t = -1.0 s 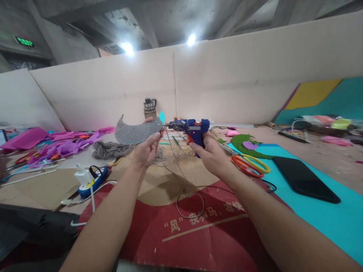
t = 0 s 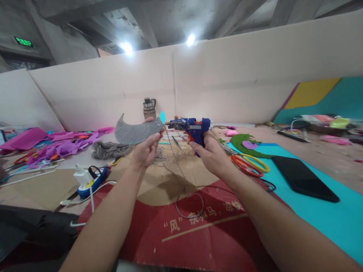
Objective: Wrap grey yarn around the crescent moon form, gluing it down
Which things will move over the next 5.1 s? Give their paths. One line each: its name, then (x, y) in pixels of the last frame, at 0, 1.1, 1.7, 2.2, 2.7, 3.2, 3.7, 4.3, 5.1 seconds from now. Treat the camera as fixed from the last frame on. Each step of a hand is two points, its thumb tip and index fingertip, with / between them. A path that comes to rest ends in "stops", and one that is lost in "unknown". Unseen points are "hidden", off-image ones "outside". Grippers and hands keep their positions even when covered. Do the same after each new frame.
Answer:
grey yarn-wrapped crescent moon form: (135, 134) (145, 132) (153, 135) (157, 135) (158, 137) (157, 137) (153, 139) stops
blue hot glue gun: (195, 128) (199, 155) (196, 154) (193, 152) stops
loose grey yarn strand: (183, 181) (186, 185) (189, 183) (196, 184) (196, 185) (194, 185) (192, 185) (194, 184) (195, 185)
left hand: (161, 135)/(153, 119) (164, 134)/(163, 130) (173, 138)/(171, 141) (176, 143)/(176, 145) (175, 142)/(175, 142) (179, 139)/(177, 141) (178, 139)/(175, 143) (184, 142)/(180, 149) (185, 143)/(180, 151)
right hand: (190, 140)/(193, 142) (195, 143)/(201, 144) (183, 145)/(180, 145) (188, 140)/(185, 142) (186, 141)/(183, 143) (185, 144)/(180, 145) (185, 143)/(181, 145) (190, 138)/(189, 140) (190, 138)/(190, 140)

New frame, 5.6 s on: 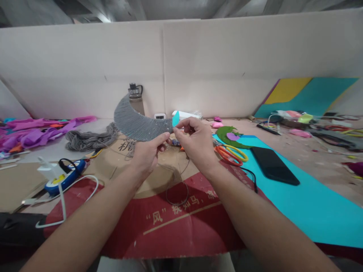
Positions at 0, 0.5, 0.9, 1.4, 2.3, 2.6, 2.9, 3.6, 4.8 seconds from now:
grey yarn-wrapped crescent moon form: (135, 126) (131, 123) (135, 124) (133, 121) (145, 109) (150, 109) (151, 121) (112, 103) (104, 101)
blue hot glue gun: (178, 144) (178, 144) (178, 144) (178, 144) (178, 144) (178, 144) (178, 144) (182, 145) (175, 124)
loose grey yarn strand: (180, 176) (181, 175) (180, 176) (179, 176) (180, 173) (181, 173) (183, 172) (169, 177) (169, 177)
left hand: (171, 134)/(168, 137) (172, 134)/(167, 131) (171, 134)/(165, 132) (171, 135)/(165, 133) (172, 142)/(169, 133) (173, 142)/(170, 136) (171, 139)/(167, 133) (147, 124)/(142, 124) (143, 122)/(138, 124)
right hand: (177, 129)/(177, 130) (174, 130)/(177, 130) (171, 132)/(174, 132) (176, 132)/(176, 131) (178, 132)/(177, 135) (179, 135)/(184, 143) (179, 129)/(181, 124) (184, 150)/(187, 151) (170, 137)/(170, 130)

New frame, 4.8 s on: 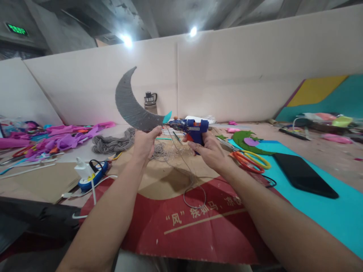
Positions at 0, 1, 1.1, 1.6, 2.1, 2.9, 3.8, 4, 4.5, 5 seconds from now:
grey yarn-wrapped crescent moon form: (130, 109) (132, 109) (131, 109) (132, 108) (131, 108) (132, 109) (153, 115) (159, 119) (164, 118) (166, 118)
blue hot glue gun: (193, 128) (195, 127) (195, 127) (196, 126) (197, 125) (204, 119) (194, 146) stops
loose grey yarn strand: (190, 177) (190, 177) (190, 177) (190, 177) (190, 177) (190, 177) (197, 176) (198, 172) (201, 172) (202, 172)
left hand: (162, 127)/(157, 129) (163, 126)/(158, 126) (163, 127)/(158, 127) (164, 127)/(158, 126) (165, 127)/(159, 127) (165, 128)/(159, 129) (178, 135)/(173, 137) (181, 138)/(176, 138) (184, 141)/(181, 134) (185, 142)/(183, 135)
right hand: (187, 141)/(187, 134) (189, 139)/(188, 136) (189, 139)/(188, 136) (189, 138)/(190, 137) (190, 138)/(191, 137) (196, 131)/(199, 128) (187, 135)/(189, 139) (194, 132)/(193, 132) (197, 129)/(196, 131) (198, 130)/(197, 131)

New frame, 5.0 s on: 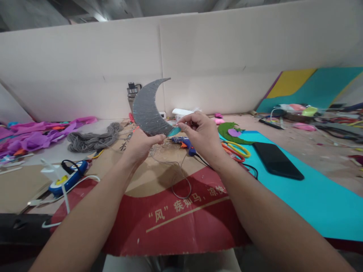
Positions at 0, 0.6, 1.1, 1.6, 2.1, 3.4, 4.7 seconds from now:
grey yarn-wrapped crescent moon form: (145, 112) (159, 121) (154, 124) (155, 124) (155, 126) (154, 120) (159, 123)
left hand: (167, 137)/(165, 129) (170, 149)/(169, 139) (168, 141)/(166, 131) (168, 143)/(165, 136) (169, 141)/(167, 130) (168, 141)/(168, 130) (169, 141)/(170, 132)
right hand: (181, 124)/(179, 125) (176, 137)/(182, 141) (177, 128)/(175, 122) (177, 136)/(170, 126) (176, 137)/(172, 122) (173, 130)/(175, 136) (171, 136)/(174, 139)

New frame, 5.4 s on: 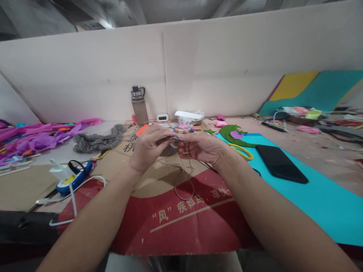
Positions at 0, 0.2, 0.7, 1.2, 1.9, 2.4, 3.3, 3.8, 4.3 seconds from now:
grey yarn-wrapped crescent moon form: (168, 147) (163, 148) (163, 148) (161, 147) (176, 114) (169, 111) (135, 117) (111, 118) (146, 118)
loose grey yarn strand: (183, 173) (184, 176) (184, 176) (184, 176) (184, 167) (179, 159) (180, 160) (157, 153) (174, 165)
left hand: (174, 140)/(177, 135) (169, 131)/(169, 128) (171, 128)/(172, 124) (179, 121)/(178, 120) (192, 134)/(191, 146) (194, 132)/(187, 126) (151, 107)/(154, 117) (138, 110)/(134, 112) (178, 122)/(175, 123)
right hand: (177, 134)/(178, 137) (182, 118)/(179, 130) (176, 126)/(176, 127) (179, 122)/(180, 123) (198, 110)/(198, 116) (197, 109)/(197, 114) (172, 137)/(173, 137) (162, 161)/(165, 159) (187, 118)/(185, 121)

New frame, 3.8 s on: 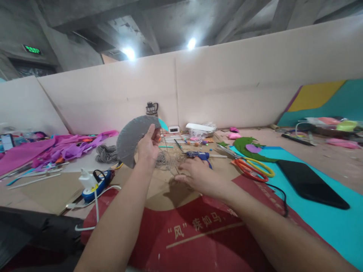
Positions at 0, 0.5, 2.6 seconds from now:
grey yarn-wrapped crescent moon form: (132, 132) (163, 133) (135, 134)
blue hot glue gun: (199, 156) (199, 156) (205, 144)
loose grey yarn strand: (172, 165) (190, 178) (179, 178)
left hand: (155, 125)/(152, 126) (193, 137)/(190, 137) (159, 128)/(158, 130)
right hand: (177, 173)/(179, 171) (201, 133)/(199, 135) (207, 148)/(207, 151)

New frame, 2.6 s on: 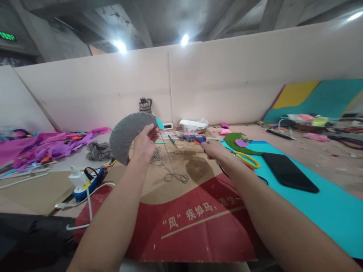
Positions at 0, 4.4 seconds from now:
grey yarn-wrapped crescent moon form: (128, 130) (136, 128)
blue hot glue gun: (197, 140) (198, 124)
left hand: (153, 125)/(151, 126) (164, 128)/(162, 129)
right hand: (200, 144)/(199, 146) (196, 132)/(194, 127)

